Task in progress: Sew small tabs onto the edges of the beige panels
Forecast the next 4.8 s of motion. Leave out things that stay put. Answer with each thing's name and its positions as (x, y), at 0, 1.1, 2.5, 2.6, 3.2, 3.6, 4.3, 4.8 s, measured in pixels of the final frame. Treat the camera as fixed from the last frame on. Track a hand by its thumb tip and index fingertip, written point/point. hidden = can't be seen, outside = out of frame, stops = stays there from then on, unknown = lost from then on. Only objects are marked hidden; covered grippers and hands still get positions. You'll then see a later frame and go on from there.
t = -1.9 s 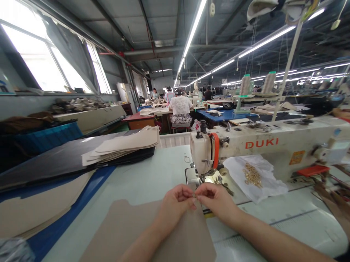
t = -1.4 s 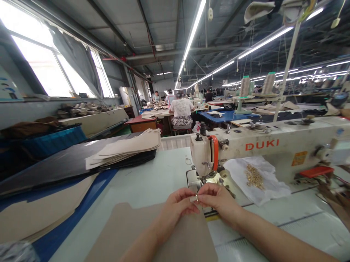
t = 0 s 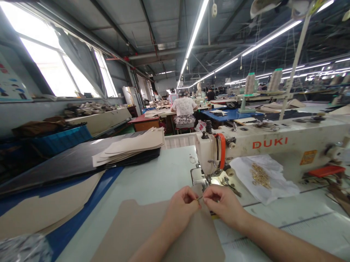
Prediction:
small beige tab: (199, 199) (203, 196) (206, 197) (206, 197) (209, 196) (211, 198) (211, 199) (212, 204)
left hand: (197, 204)/(195, 202) (203, 198)/(202, 194) (200, 209)/(201, 190) (202, 209)/(204, 196) (207, 201)/(209, 207) stops
right hand: (207, 200)/(205, 204) (204, 199)/(205, 199) (212, 203)/(212, 207) (210, 203)/(212, 207) (209, 200)/(214, 206) (218, 203)/(215, 205) (216, 210)/(217, 209) (220, 226)/(215, 223)

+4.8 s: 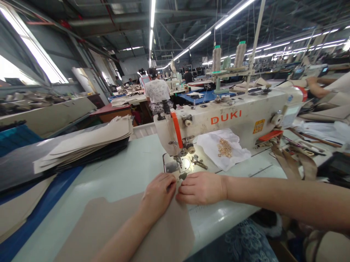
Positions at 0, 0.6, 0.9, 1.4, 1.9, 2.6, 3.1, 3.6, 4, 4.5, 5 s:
beige panel: (131, 228) (127, 229) (127, 228) (127, 228) (127, 228) (135, 220) (139, 209) (139, 211) (140, 212) (139, 211) (135, 209)
small beige tab: (178, 183) (178, 183) (179, 182) (178, 182) (178, 180) (181, 172) (181, 163) (180, 164) (181, 166) stops
left hand: (175, 181)/(177, 186) (175, 182)/(178, 186) (177, 180)/(179, 184) (177, 180)/(179, 184) (176, 181)/(179, 184) (179, 174)/(182, 176) (179, 166)/(182, 167) (178, 165)/(181, 167) (178, 166)/(182, 168) (179, 168)/(183, 169) (179, 169)/(182, 170)
right hand: (184, 201)/(182, 199) (183, 203)/(183, 204) (183, 203)/(183, 203) (183, 204)/(183, 202) (183, 199)/(183, 196) (184, 184)/(185, 182) (184, 174)/(185, 175) (184, 174)/(185, 174) (185, 175)/(185, 177) (186, 177)/(186, 181) (185, 178)/(187, 182)

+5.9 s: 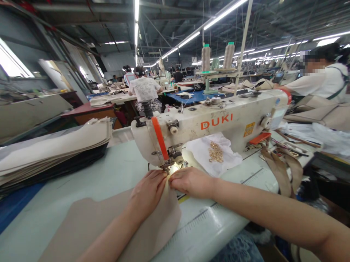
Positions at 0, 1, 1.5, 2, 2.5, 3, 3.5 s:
beige panel: (118, 226) outside outside hidden hidden hidden hidden
beige panel: (55, 144) (55, 144) (55, 144) (50, 148) (45, 152) outside outside
small beige tab: (168, 176) (155, 200) hidden hidden hidden hidden hidden
left hand: (167, 179)/(170, 177) (147, 224)/(154, 203) outside unknown

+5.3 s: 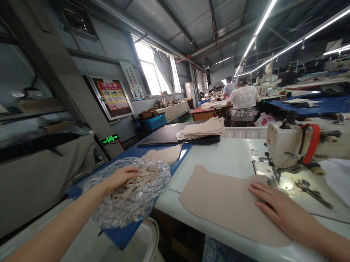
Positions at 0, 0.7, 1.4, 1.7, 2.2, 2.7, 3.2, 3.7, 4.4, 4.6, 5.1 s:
small beige tab: hidden (136, 174) (188, 172) (257, 183) (264, 173) (267, 175) (272, 175) (272, 175) (277, 180) (277, 181) (272, 178)
small gold ring: hidden hidden hidden hidden hidden hidden hidden hidden (313, 184) (301, 185) (278, 180)
left hand: (141, 176)/(139, 175) (141, 175)/(137, 177) (185, 173)/(184, 174) (249, 184)/(252, 186) (261, 172)/(261, 174) (269, 177)/(265, 179) (272, 176)/(268, 176) (272, 176)/(268, 177) (273, 179)/(270, 182) (273, 179)/(270, 184) (271, 178)/(268, 182)
right hand: (256, 204)/(248, 188) (256, 203)/(248, 189) (259, 200)/(248, 191) (267, 182)/(256, 181) (267, 177)/(265, 175) (303, 183)/(292, 180) outside (348, 176)/outside (317, 187)/(312, 184) (301, 186)/(298, 185) (283, 182)/(280, 181)

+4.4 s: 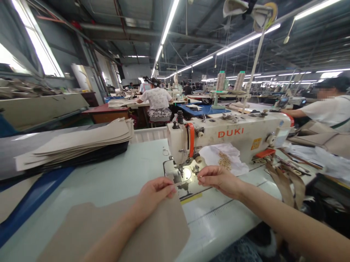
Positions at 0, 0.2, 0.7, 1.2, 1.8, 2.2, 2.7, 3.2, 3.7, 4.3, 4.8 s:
small beige tab: (179, 184) (179, 185) (176, 185) (177, 184) (177, 185) (175, 184) (171, 188) (171, 192) (172, 188) (174, 188) (176, 184)
small gold ring: (199, 178) (193, 182) (180, 185) (181, 183) (180, 184) (177, 183) (175, 187) (175, 189) (173, 188) (172, 190) (174, 185)
left hand: (176, 186)/(175, 190) (176, 186)/(175, 192) (175, 186)/(173, 191) (175, 187)/(174, 190) (175, 188)/(175, 195) (175, 187)/(175, 192) (172, 183)/(172, 186) (176, 190)/(173, 191) (170, 192)/(170, 191) (174, 193)/(171, 193) (177, 189)/(173, 186)
right hand: (201, 180)/(199, 177) (193, 184)/(192, 182) (182, 185)/(181, 185) (181, 183)/(181, 180) (181, 184)/(180, 184) (182, 185)/(177, 186) (174, 189)/(178, 186) (174, 190)/(177, 188) (177, 195)/(176, 192) (179, 190)/(180, 191) (181, 187)/(181, 187)

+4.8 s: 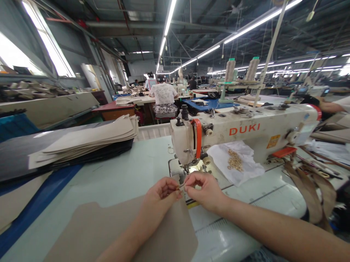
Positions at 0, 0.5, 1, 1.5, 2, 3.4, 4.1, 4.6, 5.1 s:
beige panel: (127, 231) (127, 231) (127, 231) (127, 231) (127, 231) (127, 231) (126, 247) (123, 245) (124, 239)
small beige tab: (182, 186) (181, 190) (182, 191) (182, 190) (178, 188) (183, 190) (184, 195) stops
small gold ring: (179, 188) (180, 190) (181, 192) (180, 191) (174, 192) hidden hidden hidden hidden
left hand: (183, 193)/(179, 189) (182, 192)/(183, 195) (181, 194)/(183, 197) (177, 195)/(181, 191) (174, 202)/(175, 185) (178, 194)/(182, 199) (180, 193)/(182, 199) (180, 193)/(182, 199) (182, 191)/(185, 196)
right hand: (187, 189)/(187, 190) (184, 191)/(186, 191) (185, 193)/(183, 193) (189, 192)/(185, 195) (185, 193)/(184, 197) (189, 195)/(190, 199) (191, 216)/(191, 214) stops

